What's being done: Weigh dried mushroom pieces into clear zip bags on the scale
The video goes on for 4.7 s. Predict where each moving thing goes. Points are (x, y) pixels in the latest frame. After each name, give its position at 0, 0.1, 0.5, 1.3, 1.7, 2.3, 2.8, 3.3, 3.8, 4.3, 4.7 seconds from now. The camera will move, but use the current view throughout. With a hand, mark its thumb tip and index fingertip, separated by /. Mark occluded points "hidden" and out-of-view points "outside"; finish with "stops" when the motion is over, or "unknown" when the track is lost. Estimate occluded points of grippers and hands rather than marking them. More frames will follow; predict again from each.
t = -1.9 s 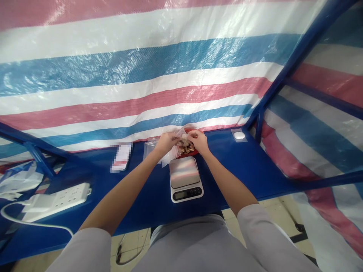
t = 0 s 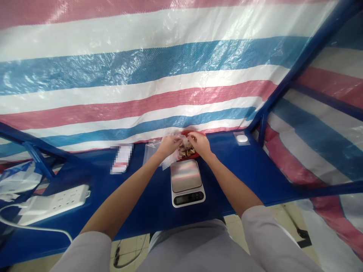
stack of clear zip bags: (172, 153) (172, 153) (172, 152) (172, 150) (171, 148) (170, 148) (171, 147) (172, 146) stops
left hand: (181, 141)/(182, 144) (181, 139)/(181, 143) (178, 134)/(178, 139) (177, 132)/(178, 137) (174, 130)/(174, 135) (170, 130)/(170, 134) (175, 130)/(174, 134) (180, 130)/(177, 135) (176, 129)/(171, 134) (179, 128)/(175, 133) (178, 125)/(175, 129)

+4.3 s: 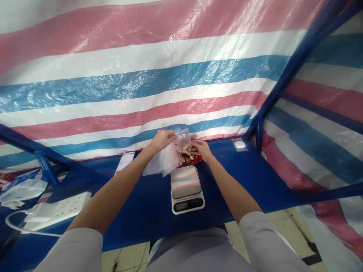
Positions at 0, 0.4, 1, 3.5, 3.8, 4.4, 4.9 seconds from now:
stack of clear zip bags: (175, 152) (175, 152) (173, 150) (171, 154) (168, 157) stops
left hand: (178, 136)/(175, 140) (178, 133)/(175, 136) (173, 128)/(170, 132) (157, 175)/(159, 170) (157, 175)/(160, 171) (161, 175)/(162, 168) (163, 175)/(162, 168)
right hand: (190, 142)/(190, 142) (190, 142)/(190, 141) (189, 135)/(189, 135) (158, 160)/(155, 160) (170, 162)/(166, 161) (206, 171)/(204, 165) (205, 171)/(204, 163)

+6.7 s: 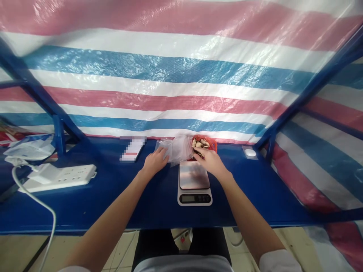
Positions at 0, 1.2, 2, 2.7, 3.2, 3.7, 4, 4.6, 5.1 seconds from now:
stack of clear zip bags: (178, 149) (174, 148) (168, 150) (165, 152) (167, 151) (167, 149) (167, 144) (225, 152) (226, 150)
left hand: (168, 156)/(168, 149) (170, 152)/(172, 149) (166, 149)/(161, 141) (162, 143)/(157, 138) (168, 144)/(161, 135) (165, 144)/(159, 133) (166, 138)/(158, 126) (220, 141)/(215, 130) (230, 162)/(231, 160)
right hand: (196, 154)/(193, 149) (174, 135)/(171, 133) (170, 132)/(166, 133) (168, 152)/(169, 151) (171, 150)/(169, 151) (173, 148)/(169, 147) (177, 140)/(181, 131) (235, 147)/(232, 141) (232, 146)/(229, 143)

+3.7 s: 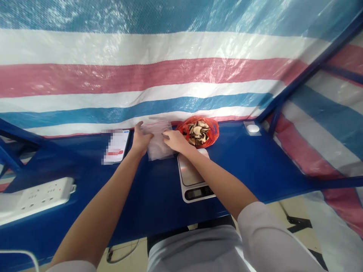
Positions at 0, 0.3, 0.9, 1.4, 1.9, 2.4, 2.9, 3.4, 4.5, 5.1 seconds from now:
stack of clear zip bags: (158, 140) (158, 136) (236, 134) (233, 129) (229, 130) (227, 130) (227, 129) (227, 129) (226, 137) (226, 137)
left hand: (154, 135)/(143, 121) (153, 129)/(139, 115) (222, 123)/(215, 110) (233, 145)/(235, 142) (227, 146)/(228, 145) (231, 146)/(231, 142) (232, 146)/(230, 142) (228, 144)/(226, 141) (196, 138)/(199, 135) (185, 133)/(183, 124)
right hand: (165, 138)/(160, 138) (169, 130)/(172, 117) (241, 128)/(236, 120) (233, 125)/(229, 122) (227, 119)/(226, 120) (225, 121)/(226, 115) (227, 121)/(226, 116) (228, 124)/(225, 121) (213, 133)/(207, 124) (211, 126)/(209, 121)

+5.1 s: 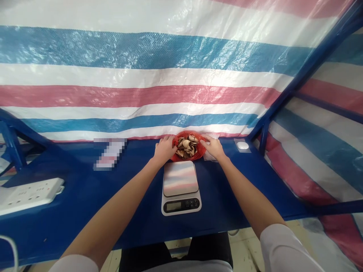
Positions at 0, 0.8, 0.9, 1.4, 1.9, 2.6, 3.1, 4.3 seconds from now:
left hand: (175, 146)/(175, 138) (173, 140)/(173, 143) (175, 139)/(173, 141) (172, 140)/(173, 142) (165, 133)/(165, 135) (171, 130)/(172, 129) unknown
right hand: (201, 140)/(199, 136) (199, 135)/(198, 133) (199, 134)/(197, 133) (199, 134)/(197, 132) (200, 130)/(199, 129) (202, 124)/(202, 122) (192, 141)/(186, 138) (192, 150)/(190, 142)

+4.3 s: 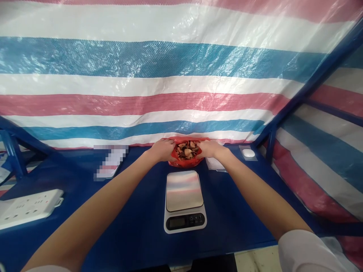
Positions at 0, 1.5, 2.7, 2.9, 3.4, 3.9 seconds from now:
left hand: (177, 161)/(178, 147) (179, 162)/(181, 144) (181, 162)/(180, 142) (179, 164)/(179, 142) (179, 161)/(179, 140) (164, 170)/(163, 159)
right hand: (196, 159)/(194, 149) (195, 155)/(192, 145) (194, 154)/(190, 144) (196, 157)/(192, 144) (197, 155)/(194, 146) (211, 166)/(212, 157)

